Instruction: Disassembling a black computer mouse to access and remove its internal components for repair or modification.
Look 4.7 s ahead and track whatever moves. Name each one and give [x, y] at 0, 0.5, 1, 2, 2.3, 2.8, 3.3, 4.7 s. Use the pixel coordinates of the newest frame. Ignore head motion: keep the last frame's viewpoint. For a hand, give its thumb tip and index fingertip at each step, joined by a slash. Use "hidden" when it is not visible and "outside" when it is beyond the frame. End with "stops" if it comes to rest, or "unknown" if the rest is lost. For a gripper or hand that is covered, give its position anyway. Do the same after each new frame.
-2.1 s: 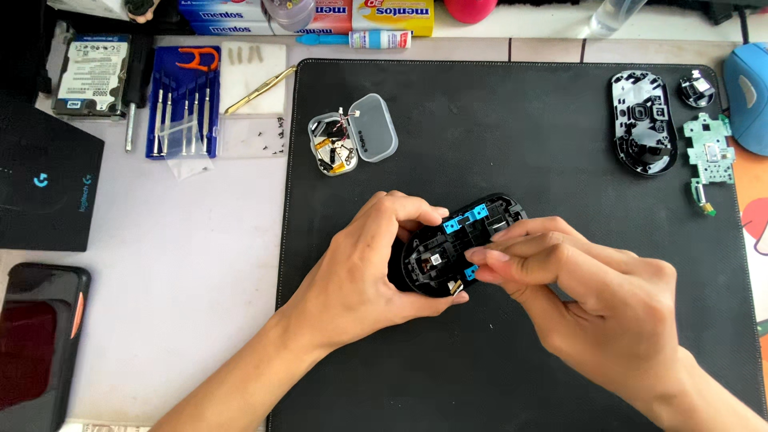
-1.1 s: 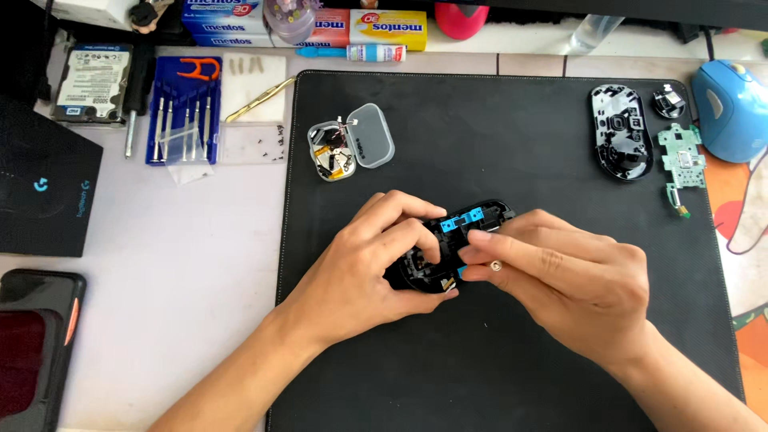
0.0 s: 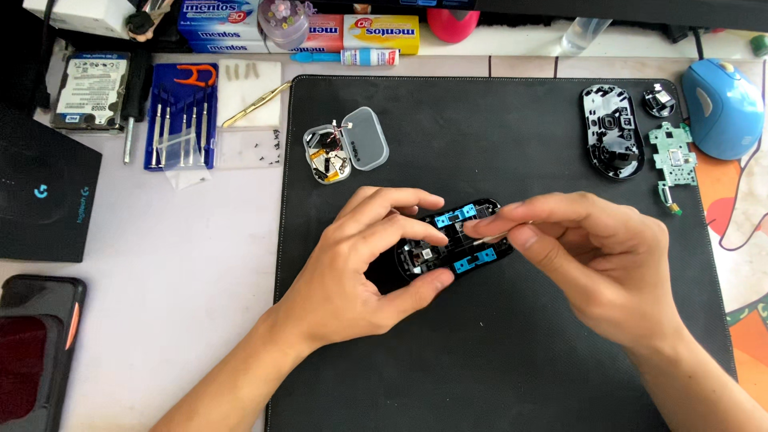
small silver screwdriver: [492, 236] [516, 236] [509, 241] hidden hidden hidden hidden [527, 203]
left hand: [448, 277]/[445, 246] [446, 288]/[452, 253] [431, 268]/[443, 216] [431, 260]/[433, 209] [432, 261]/[434, 212] [433, 262]/[425, 198] [434, 264]/[425, 200] [344, 163]/[349, 160]
right hand: [518, 238]/[502, 219] [514, 239]/[517, 218] [481, 244]/[491, 238] [458, 241]/[443, 230] [459, 237]/[443, 221] [454, 240]/[437, 201] [465, 225]/[455, 199] [536, 208]/[535, 161]

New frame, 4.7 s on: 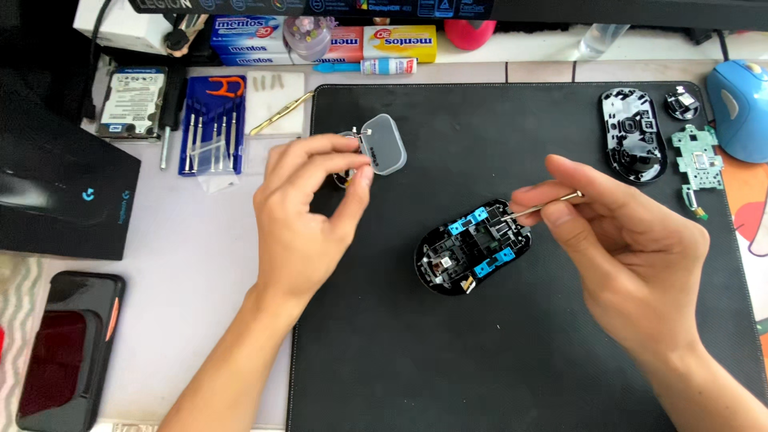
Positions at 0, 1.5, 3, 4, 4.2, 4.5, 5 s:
black mouse shell with blue inserts: [472, 247] [472, 247] [467, 224] [465, 214] [455, 216] [410, 175] [260, 140]
small silver screwdriver: [542, 205] [572, 192] hidden [538, 224] [544, 228] [554, 223] hidden
left hand: [364, 166]/[369, 164] [366, 156]/[383, 144] [455, 252]/[449, 190] [405, 237]/[457, 197] [407, 238]/[450, 183] [398, 196]/[381, 148] [272, 158]/[265, 129]
right hand: [551, 210]/[551, 163] [584, 187]/[585, 147] [528, 207]/[511, 181] [501, 255]/[493, 192] [512, 235]/[504, 176] [510, 232]/[506, 206] [382, 309]/[386, 303]

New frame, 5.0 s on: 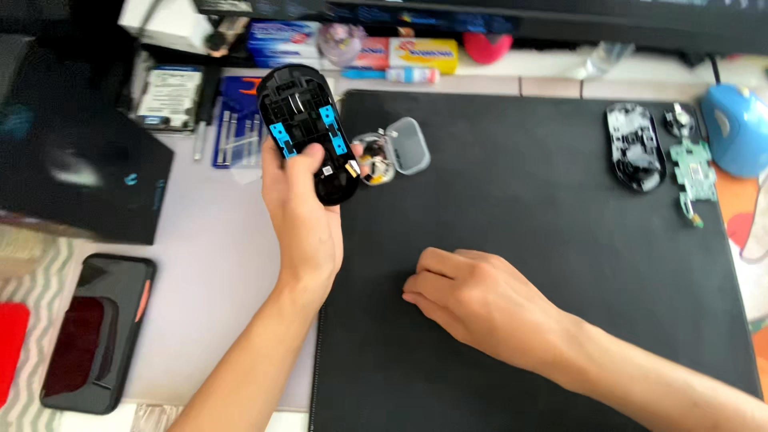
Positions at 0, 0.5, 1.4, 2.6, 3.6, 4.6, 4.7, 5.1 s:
black mouse shell with blue inserts: [307, 134] [280, 140] [482, 227] [486, 246] [493, 244] [492, 219] [496, 225] [500, 231]
small silver screwdriver: hidden hidden [554, 217] [545, 213] hidden [582, 238] [571, 240] [561, 246]
left hand: [318, 151]/[310, 125] [248, 145]/[284, 126] [444, 206]/[477, 199] [496, 255]/[499, 218] [482, 229]/[495, 216] [462, 219]/[487, 210] [467, 225]/[495, 216] [472, 230]/[499, 223]
right hand: [410, 296]/[412, 292] [405, 155]/[398, 151] [542, 219]/[535, 202] [551, 241]/[532, 229] [556, 232]/[539, 230] [578, 243]/[583, 235] [562, 245]/[570, 240] [540, 246]/[556, 239]

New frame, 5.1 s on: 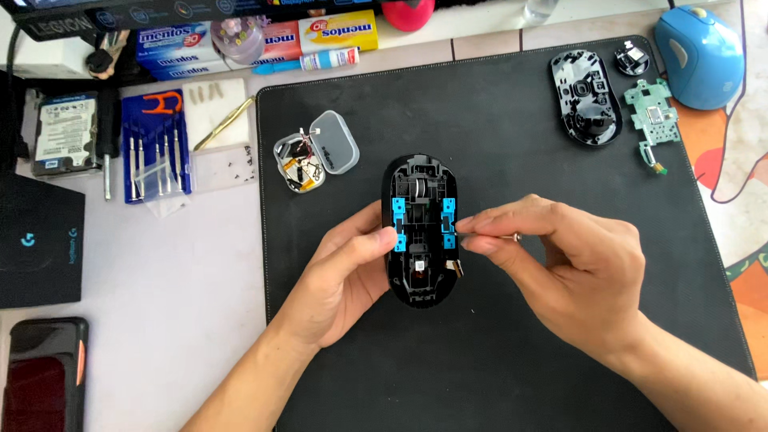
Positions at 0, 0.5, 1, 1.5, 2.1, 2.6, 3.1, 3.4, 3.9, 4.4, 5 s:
black mouse shell with blue inserts: [421, 230] [422, 228] [422, 239] [423, 252] [432, 294] [438, 301] [431, 311] [430, 313] [422, 328] [435, 276] [422, 253]
small silver screwdriver: [490, 236] [487, 247] [497, 260] [513, 255] [514, 304] [519, 320] hidden hidden hidden [540, 306] [526, 301]
black mouse click button covers: hidden hidden hidden hidden hidden [377, 241] [387, 235] [387, 235] [373, 242] [345, 234] [321, 246]
left hand: [393, 233]/[429, 215] [398, 227]/[423, 229] [393, 228]/[431, 214] [405, 284]/[437, 229] [411, 355]/[415, 244] [422, 365]/[410, 251] [412, 374]/[426, 247] [409, 381]/[427, 242] [392, 395]/[416, 258] [427, 341]/[402, 239] [440, 308]/[368, 235]
right hand: [467, 240]/[483, 230] [458, 247]/[474, 240] [469, 246]/[483, 268] [501, 255]/[518, 251] [502, 313]/[509, 297] [494, 328]/[490, 313] [503, 386]/[496, 378] [480, 358]/[498, 368] [517, 386]/[490, 414] [550, 296]/[560, 294] [490, 281]/[505, 278]

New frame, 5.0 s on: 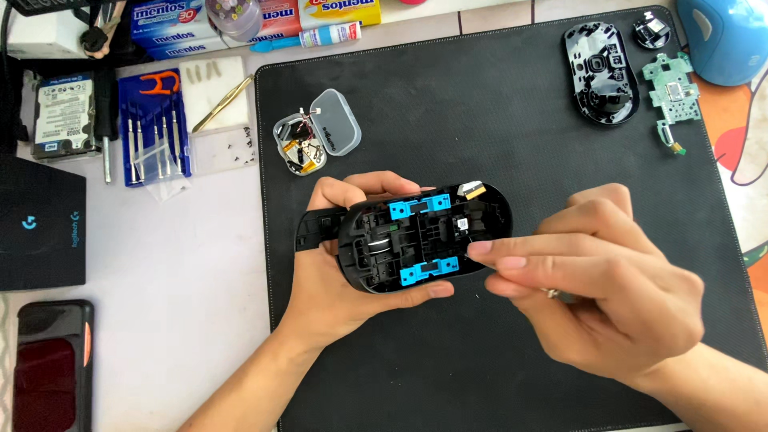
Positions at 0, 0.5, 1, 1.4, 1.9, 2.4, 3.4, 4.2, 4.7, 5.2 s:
black mouse shell with blue inserts: [425, 236] [426, 240] [422, 239] [429, 239] [437, 239] [444, 230] [485, 250] [489, 279] stops
small silver screwdriver: [534, 286] [510, 252] [506, 256] [534, 255] [540, 284] hidden hidden [494, 218] stops
black mouse click button covers: [320, 228] [322, 228] [317, 227] [324, 227] [335, 238] [342, 238] [355, 222] [381, 251] [392, 262] [392, 272]
left hand: [443, 292]/[369, 217] [443, 296]/[370, 220] [438, 299]/[366, 212] [439, 296]/[371, 214] [449, 296]/[374, 216] [450, 288]/[394, 210] [337, 178]/[368, 199] [373, 229]/[406, 188] [362, 217]/[421, 181] [349, 210]/[419, 161]
right hand: [495, 265]/[512, 262] [496, 245]/[512, 245] [516, 254]/[528, 257] [541, 252]/[556, 248] [503, 255]/[515, 261] [581, 133]/[564, 140] [486, 296]/[449, 187] [458, 267]/[454, 246] [458, 272]/[458, 260] [425, 321]/[418, 296]

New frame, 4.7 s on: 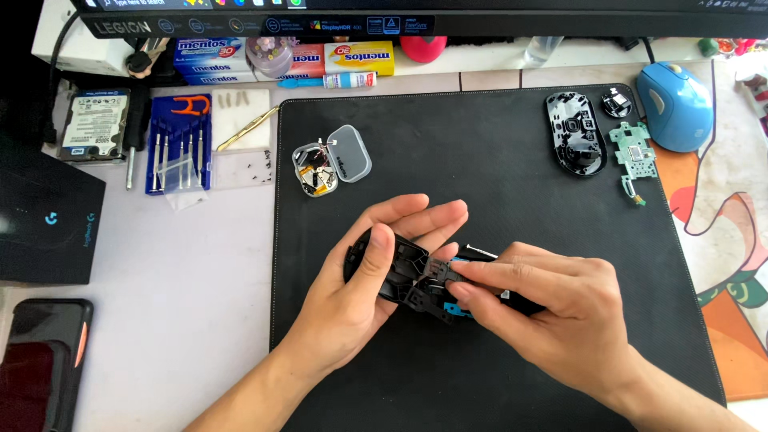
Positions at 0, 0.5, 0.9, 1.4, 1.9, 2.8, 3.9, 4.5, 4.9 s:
black mouse shell with blue inserts: [480, 296] [480, 296] [480, 296] [480, 296] [480, 296] [480, 296] [461, 244] [444, 241] [429, 261]
black mouse click button covers: [402, 271] [404, 280] [437, 262] [588, 112] [591, 119] [579, 124] stops
left hand: [383, 228]/[431, 204] [372, 222]/[429, 189] [388, 224]/[429, 196] [381, 216]/[402, 190] [388, 222]/[398, 193] [471, 347]/[462, 221] [434, 277]/[412, 183] [400, 229]/[407, 203] [391, 219]/[429, 202]
right hand: [457, 286]/[457, 275] [427, 328]/[424, 303] [465, 289]/[456, 286] [579, 133]/[584, 118] [605, 137]/[605, 128] [567, 160]/[587, 132] [511, 257]/[486, 215] [514, 285]/[492, 229] [467, 298]/[466, 265]

